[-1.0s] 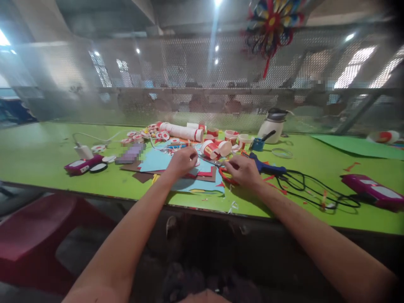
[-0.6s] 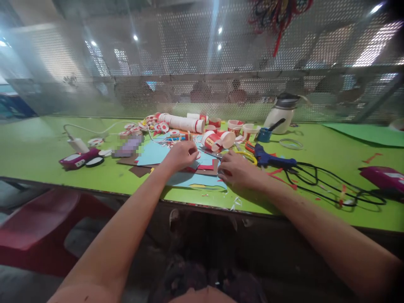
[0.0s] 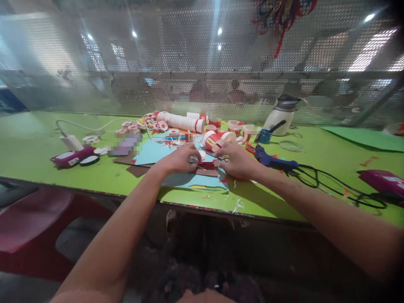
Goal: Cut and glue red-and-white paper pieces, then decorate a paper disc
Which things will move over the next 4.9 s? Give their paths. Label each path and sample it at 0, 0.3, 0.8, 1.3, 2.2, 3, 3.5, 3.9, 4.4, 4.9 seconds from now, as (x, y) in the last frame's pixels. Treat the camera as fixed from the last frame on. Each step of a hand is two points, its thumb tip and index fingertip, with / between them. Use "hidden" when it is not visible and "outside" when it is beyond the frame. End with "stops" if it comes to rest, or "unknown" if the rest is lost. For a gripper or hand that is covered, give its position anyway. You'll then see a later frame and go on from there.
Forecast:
red paper sheet: (207, 166) (203, 161) (203, 153) (205, 158) hidden hidden hidden hidden (196, 162) (196, 162)
light blue paper sheet with cutout: (201, 181) (201, 181) (201, 181) (197, 182) (204, 163) (208, 154) (201, 144) (201, 148) (200, 186) (200, 186)
yellow paper sheet: hidden hidden hidden hidden (182, 179) (182, 178) (194, 158) (194, 159) hidden hidden
left hand: (196, 166)/(200, 163) (195, 158)/(195, 160) (192, 152)/(193, 155) (195, 155)/(193, 158) (203, 161)/(199, 161) (193, 153)/(193, 156) (196, 146)/(192, 154) (189, 156)/(187, 158) (200, 182)/(193, 182) (195, 176)/(193, 180)
right hand: (219, 162)/(215, 160) (214, 162)/(212, 161) (220, 151)/(218, 154) (232, 190)/(220, 184) (218, 159)/(217, 163) (200, 185)/(202, 186) (202, 152)/(204, 154) (204, 160)/(205, 160) (247, 169)/(243, 169) (240, 164)/(233, 151)

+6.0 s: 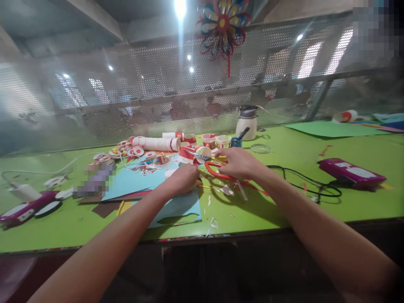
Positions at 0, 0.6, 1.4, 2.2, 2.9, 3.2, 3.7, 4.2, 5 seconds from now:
large scissors with red and yellow handles: (213, 167) (214, 170) (212, 198) stops
red-and-white cut paper cup: (187, 156) (187, 156) (186, 156) (183, 150) (185, 142) (176, 142) (182, 144) (180, 154) (175, 155)
left hand: (199, 181)/(198, 185) (200, 180)/(203, 183) (163, 160)/(165, 159) (162, 152)/(163, 162) (173, 156)/(174, 168) (161, 155)/(172, 161) (151, 150)/(149, 152) (162, 154)/(163, 152) (160, 154)/(162, 156)
right hand: (224, 168)/(215, 157) (225, 171)/(215, 161) (184, 150)/(184, 152) (190, 160)/(184, 155) (189, 160)/(185, 149) (186, 168)/(173, 153) (189, 160)/(183, 152) (185, 166)/(178, 168) (215, 190)/(216, 192)

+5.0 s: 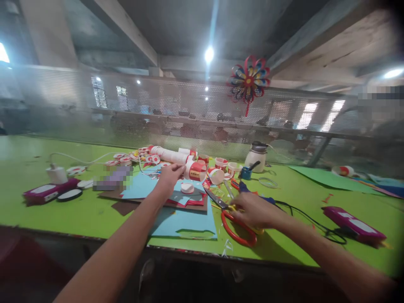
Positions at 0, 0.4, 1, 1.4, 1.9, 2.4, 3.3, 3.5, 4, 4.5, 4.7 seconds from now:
large scissors with red and yellow handles: (230, 215) (229, 212) (241, 212) (238, 209) stops
right hand: (233, 211)/(232, 213) (238, 220)/(226, 203) (231, 216)/(229, 206) (228, 203)/(225, 203) (230, 202)/(229, 211) (228, 206)/(225, 208) (228, 205)/(223, 204) (227, 205)/(222, 203) (227, 206)/(222, 203) (227, 207)/(224, 206) (227, 208)/(225, 206)

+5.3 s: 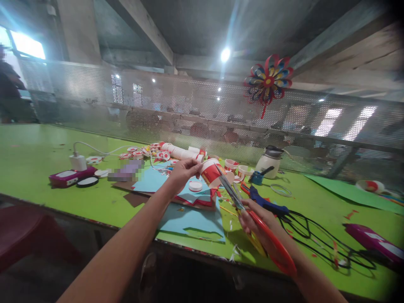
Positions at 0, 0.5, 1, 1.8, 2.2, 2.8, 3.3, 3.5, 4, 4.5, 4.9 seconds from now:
right hand: (238, 211)/(234, 207) (238, 211)/(234, 208) (238, 210)/(232, 207) (238, 208)/(232, 207) (237, 208)/(233, 211) (242, 209)/(243, 221) (241, 208)/(244, 223) (243, 210)/(243, 223) (245, 217)/(245, 232) (232, 219)/(234, 216) (232, 215)/(232, 214)

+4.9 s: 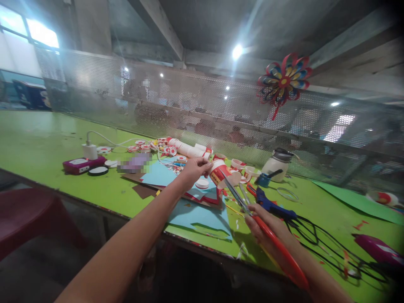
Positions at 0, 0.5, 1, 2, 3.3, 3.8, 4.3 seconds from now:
large scissors with red and yellow handles: (254, 219) (254, 219) (254, 220) (253, 219) (282, 243) (279, 242) (286, 240)
red-and-white cut paper cup: (219, 173) (219, 174) (219, 176) (220, 179) (218, 202) (214, 212) (220, 207)
left hand: (215, 165)/(211, 170) (216, 165)/(212, 170) (215, 166)/(212, 170) (215, 168)/(213, 171) (222, 186)/(217, 187) (221, 193)/(218, 193) (228, 191)/(224, 190)
right hand: (242, 215)/(241, 214) (241, 215)/(241, 215) (240, 218)/(241, 217) (239, 216)/(242, 219) (286, 241)/(289, 282) (286, 233)/(271, 255) (283, 240)/(267, 235)

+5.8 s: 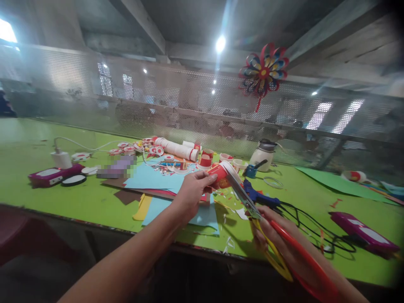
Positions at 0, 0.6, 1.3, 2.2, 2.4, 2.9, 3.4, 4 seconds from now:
large scissors with red and yellow handles: (261, 221) (258, 223) (263, 225) (242, 201) (243, 202) (234, 219) stops
red-and-white cut paper cup: (221, 176) (219, 175) (217, 175) (204, 171) (203, 169) (195, 173) (205, 176) (202, 183)
left hand: (219, 176)/(215, 183) (216, 175)/(211, 183) (218, 178)/(211, 185) (200, 169)/(202, 170) (198, 168)/(200, 171) (195, 167)/(194, 170) (204, 177)/(202, 182) (200, 179)/(202, 177)
right hand: (257, 219)/(246, 213) (255, 220)/(246, 219) (256, 225)/(260, 239) (234, 188)/(232, 202) (238, 192)/(242, 214) (234, 216)/(236, 209) (210, 171)/(212, 178) (204, 180)/(211, 187)

